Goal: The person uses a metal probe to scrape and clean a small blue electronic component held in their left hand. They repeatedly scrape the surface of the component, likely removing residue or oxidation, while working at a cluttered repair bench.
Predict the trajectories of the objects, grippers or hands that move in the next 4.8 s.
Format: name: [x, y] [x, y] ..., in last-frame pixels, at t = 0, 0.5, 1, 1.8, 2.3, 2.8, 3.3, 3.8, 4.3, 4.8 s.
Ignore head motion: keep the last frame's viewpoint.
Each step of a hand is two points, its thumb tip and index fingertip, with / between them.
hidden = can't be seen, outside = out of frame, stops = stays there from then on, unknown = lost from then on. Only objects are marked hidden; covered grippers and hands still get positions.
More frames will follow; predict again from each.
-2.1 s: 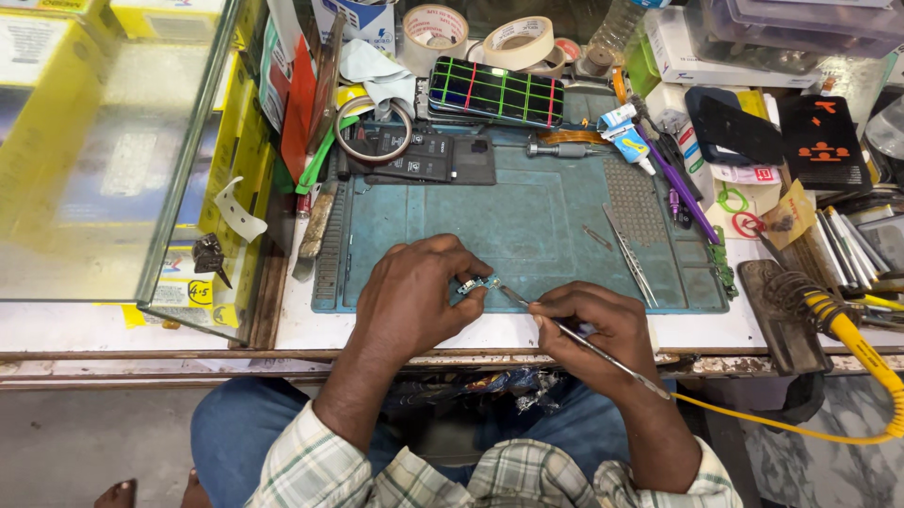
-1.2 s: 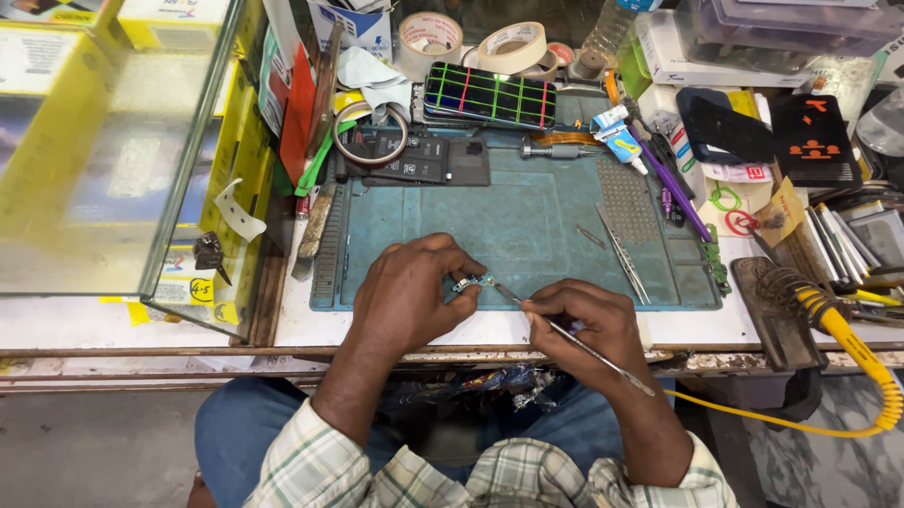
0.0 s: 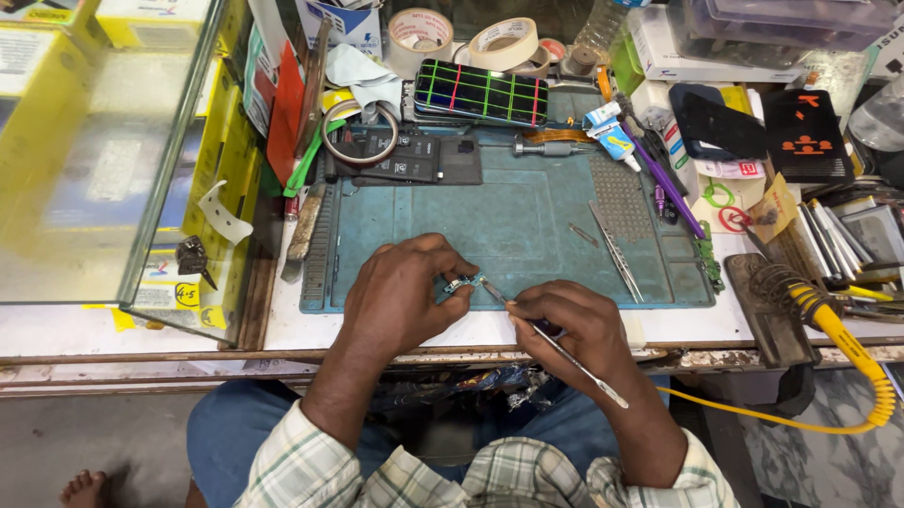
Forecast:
small blue circuit board: [465, 282] [464, 281] [467, 284] [467, 282] [467, 282] [467, 282] [469, 282] [493, 288] [492, 285] [468, 267]
thin metal scraping probe: [555, 344] [562, 335] [563, 341] [561, 340] [561, 341] [562, 339] [567, 343] [578, 342] [596, 315] [575, 325]
left hand: [464, 297]/[468, 275] [461, 293]/[466, 274] [464, 296]/[467, 274] [466, 295]/[469, 274] [467, 295]/[468, 274] [468, 294]/[469, 275] [467, 293]/[471, 272] [467, 294]/[478, 254] [478, 294]/[507, 271] [483, 283]/[460, 258]
right hand: [514, 323]/[515, 307] [520, 317]/[521, 305] [517, 318]/[519, 304] [516, 317]/[517, 307] [517, 319]/[519, 308] [517, 318]/[517, 306] [522, 318]/[523, 307] [531, 309]/[532, 297] [568, 288]/[570, 281] [535, 297]/[534, 281]

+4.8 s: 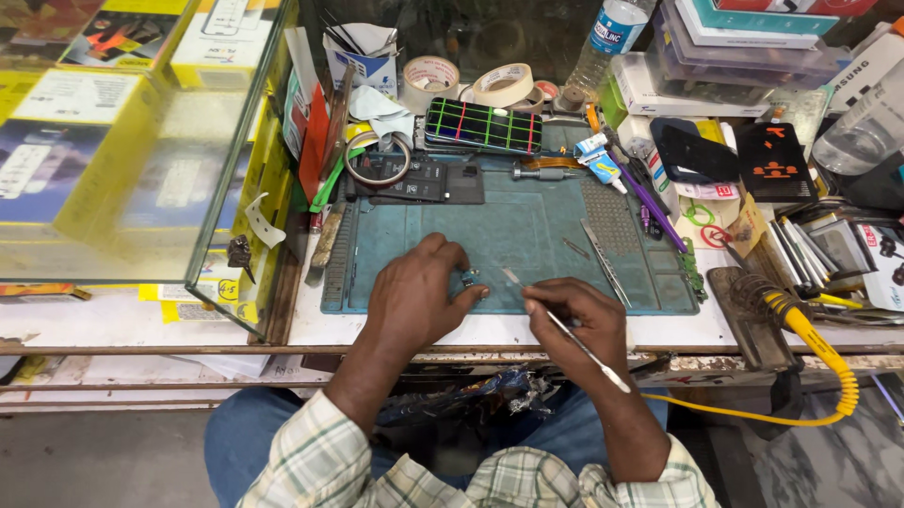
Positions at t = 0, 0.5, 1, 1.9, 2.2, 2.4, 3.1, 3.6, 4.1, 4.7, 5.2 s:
thin metal scraping probe: [566, 330] [557, 327] [560, 336] [551, 338] [556, 331] [550, 334] [552, 331] [546, 329] [544, 327] stops
right hand: [530, 305]/[528, 290] [519, 312]/[514, 297] [518, 320]/[516, 308] [513, 321]/[510, 308] [515, 318]/[511, 305] [512, 318]/[508, 304] [514, 317]/[510, 307] [512, 314]/[508, 305] [510, 311]/[506, 303] stops

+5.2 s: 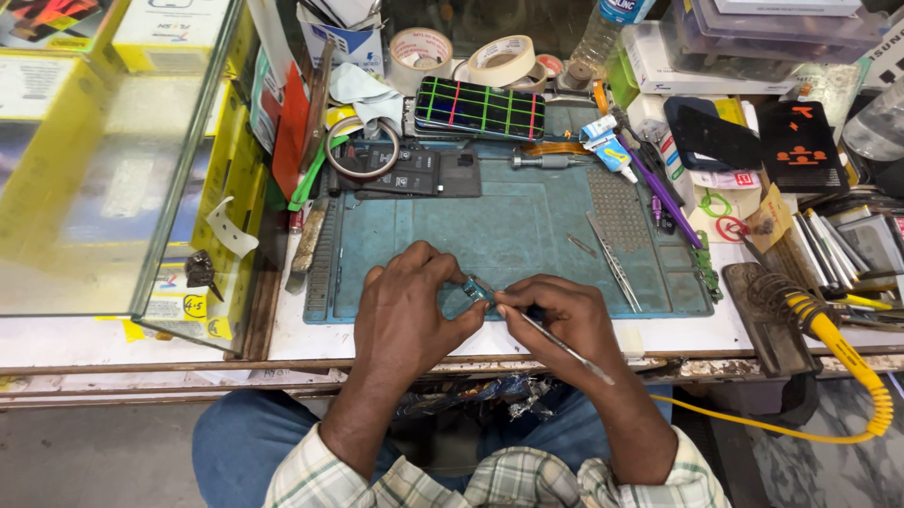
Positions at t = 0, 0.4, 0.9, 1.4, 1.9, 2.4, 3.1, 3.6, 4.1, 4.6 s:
thin metal scraping probe: [541, 329] [563, 324] [579, 297] [572, 314] [544, 326] [551, 342] [557, 335] [554, 333] [573, 318] [575, 315]
left hand: [477, 309]/[456, 286] [479, 306]/[457, 284] [468, 291]/[476, 267] [470, 295]/[474, 261] [477, 301]/[477, 270] [476, 304]/[476, 275] [476, 301]/[476, 272] [476, 303]/[477, 270] [478, 300]/[473, 269] [485, 266]/[484, 262]
right hand: [505, 312]/[501, 303] [519, 303]/[516, 294] [542, 273]/[536, 263] [529, 289]/[529, 278] [516, 317]/[518, 300] [513, 320]/[513, 307] [518, 315]/[518, 302] [516, 314]/[514, 300] [529, 294]/[530, 284] [532, 285]/[531, 276]

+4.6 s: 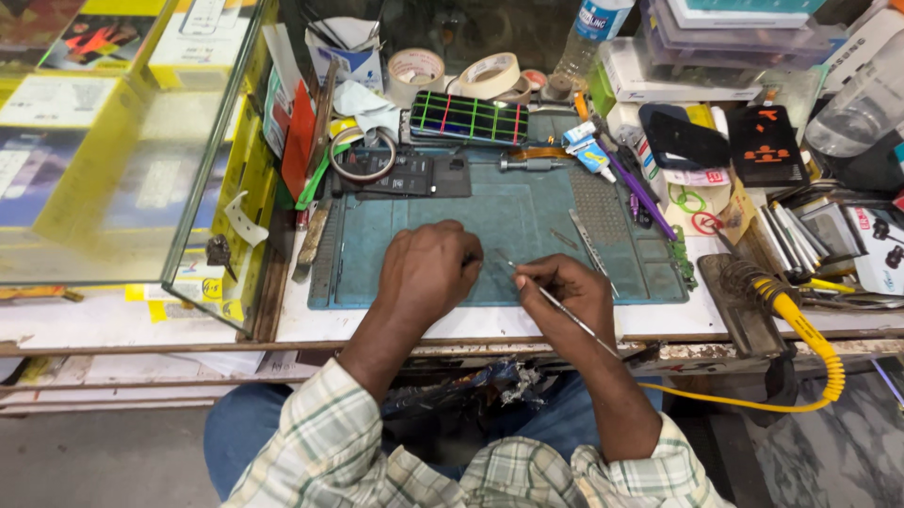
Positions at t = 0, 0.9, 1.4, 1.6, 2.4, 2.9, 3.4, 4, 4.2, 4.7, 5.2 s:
small blue circuit board: [466, 273] [465, 271] [467, 273] [477, 280] stops
thin metal scraping probe: [561, 308] [601, 290] [575, 297] [570, 281] [583, 266] [584, 264] [579, 265] [580, 268] [577, 269] [581, 267] [588, 268]
left hand: [475, 263]/[474, 259] [493, 395]/[468, 388] [468, 278]/[465, 267] [469, 286]/[472, 275] [474, 289]/[476, 278] [473, 296]/[474, 281] stops
right hand: [520, 280]/[519, 272] [568, 263]/[569, 256] [538, 274]/[538, 257] [540, 276]/[538, 265] [532, 277]/[531, 279] [530, 283]/[537, 272] [525, 282]/[534, 272] [523, 282]/[533, 278] [523, 282]/[533, 280] [523, 280]/[533, 277] [529, 276]/[538, 274]

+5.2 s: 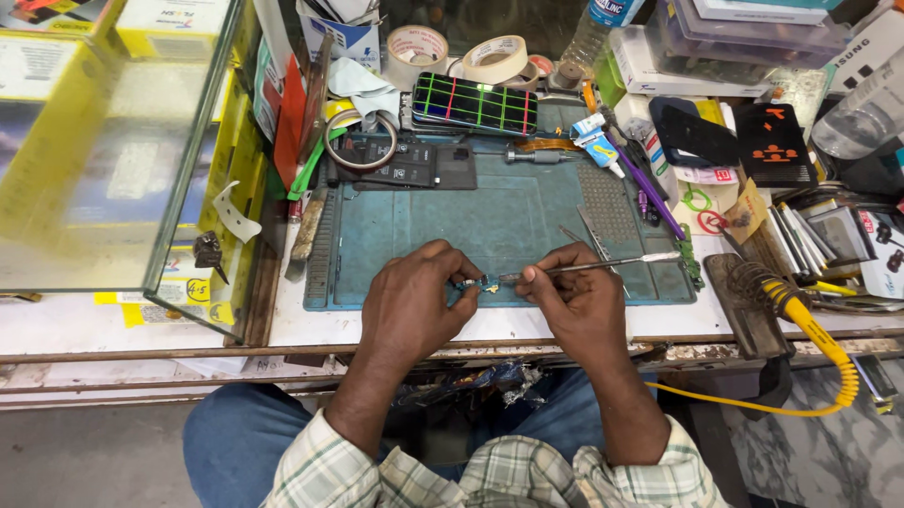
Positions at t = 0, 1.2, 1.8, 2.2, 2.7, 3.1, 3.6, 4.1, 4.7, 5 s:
thin metal scraping probe: [590, 265] [590, 277] [588, 272] [581, 275] [593, 274] [578, 286] [576, 298] [570, 346] [560, 362] [560, 359]
right hand: [530, 272]/[538, 271] [530, 276]/[540, 274] [525, 279]/[535, 277] [523, 280]/[533, 281] [532, 276]/[539, 271] [546, 288]/[544, 278] [543, 299]/[542, 286] [527, 323]/[534, 318] [522, 332]/[527, 326] [520, 331]/[527, 326]

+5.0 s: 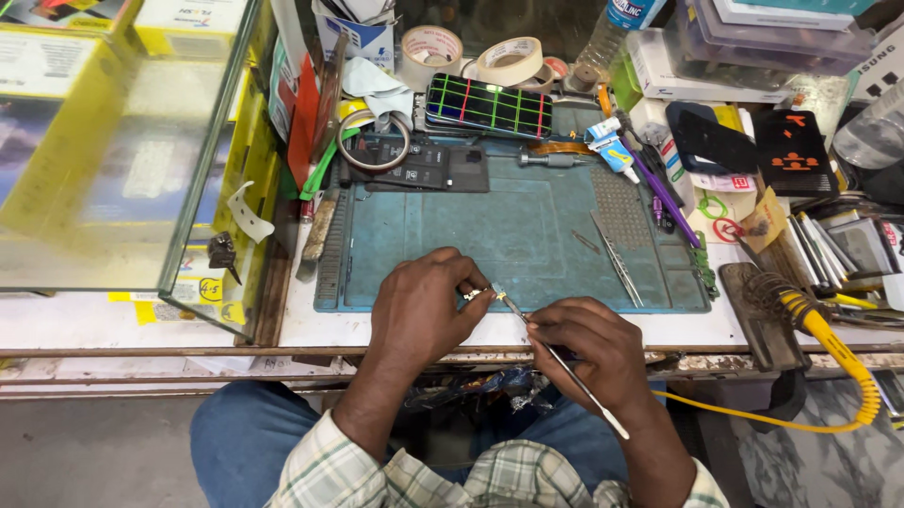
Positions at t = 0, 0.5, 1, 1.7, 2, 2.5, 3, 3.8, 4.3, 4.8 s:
thin metal scraping probe: [566, 367] [568, 366] [569, 366] [565, 364] [568, 365] [618, 326] [587, 259] [586, 262] [586, 260] [594, 296]
right hand: [527, 337]/[534, 333] [530, 340]/[536, 331] [528, 339]/[535, 331] [528, 338]/[539, 331] [531, 340]/[542, 334] [571, 308]/[570, 290] [539, 286]/[538, 275] [531, 287]/[531, 282] [532, 287]/[532, 280] [529, 297]/[543, 300]

